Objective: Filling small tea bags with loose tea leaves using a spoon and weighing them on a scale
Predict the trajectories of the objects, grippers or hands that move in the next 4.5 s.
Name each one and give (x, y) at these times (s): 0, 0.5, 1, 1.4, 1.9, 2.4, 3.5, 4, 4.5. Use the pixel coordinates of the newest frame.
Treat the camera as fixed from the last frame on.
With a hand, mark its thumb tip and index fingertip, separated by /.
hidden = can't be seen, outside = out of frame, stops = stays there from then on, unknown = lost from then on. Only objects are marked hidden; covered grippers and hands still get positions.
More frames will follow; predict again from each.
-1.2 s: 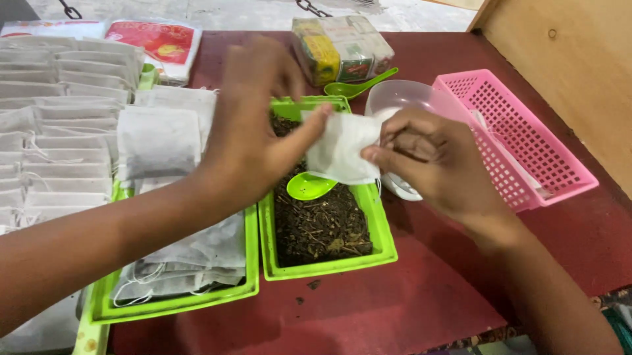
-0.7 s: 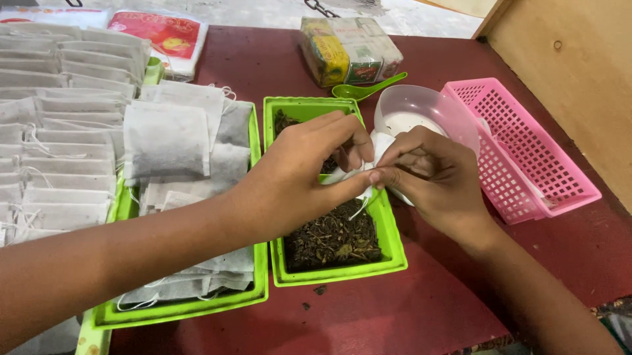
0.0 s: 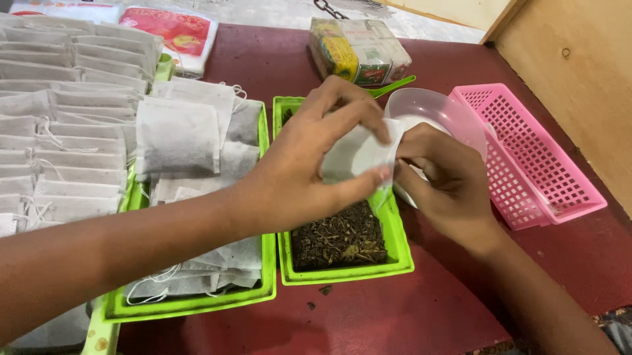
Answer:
empty white drawstring tea bag: (363, 158) (370, 171) (373, 170) (359, 161) (336, 141) (336, 141) (333, 136) (324, 134) (350, 138)
green plastic spoon: hidden hidden hidden hidden (367, 163) (362, 161) (360, 154) (359, 175) (349, 154)
left hand: (389, 170)/(387, 143) (346, 205)/(394, 124) (363, 191)/(393, 123) (355, 179)/(372, 133) (352, 158)/(353, 106) (353, 158)/(347, 101) (347, 156)/(334, 106) (335, 157)/(321, 114) (351, 163)/(345, 111)
right hand: (389, 162)/(388, 163) (388, 170)/(379, 169) (371, 181)/(375, 168) (383, 158)/(382, 154) (380, 169)/(386, 150) (388, 165)/(372, 151) (407, 148)/(392, 151) (392, 156)/(387, 159) (375, 162)/(375, 155)

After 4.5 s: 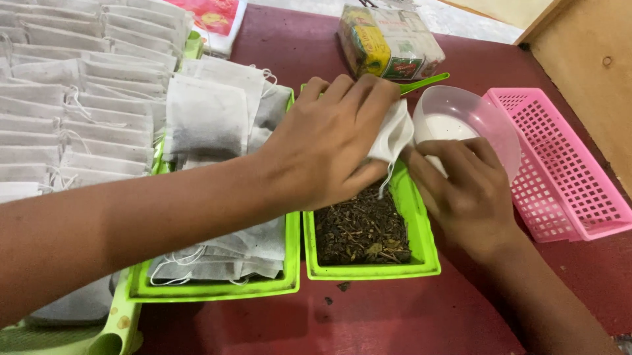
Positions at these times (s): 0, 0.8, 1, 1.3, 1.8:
empty white drawstring tea bag: (389, 136) (344, 80) stops
green plastic spoon: (383, 152) (369, 117) (369, 104) (361, 112) (380, 112)
left hand: (386, 162)/(388, 107) (356, 68)/(349, 47) (354, 60)/(344, 44) (352, 66)/(338, 51) (355, 76)/(342, 50)
right hand: (409, 163)/(410, 156) (422, 138)/(412, 131) (400, 137)/(399, 127) (382, 140)/(379, 126) (406, 132)/(407, 127)

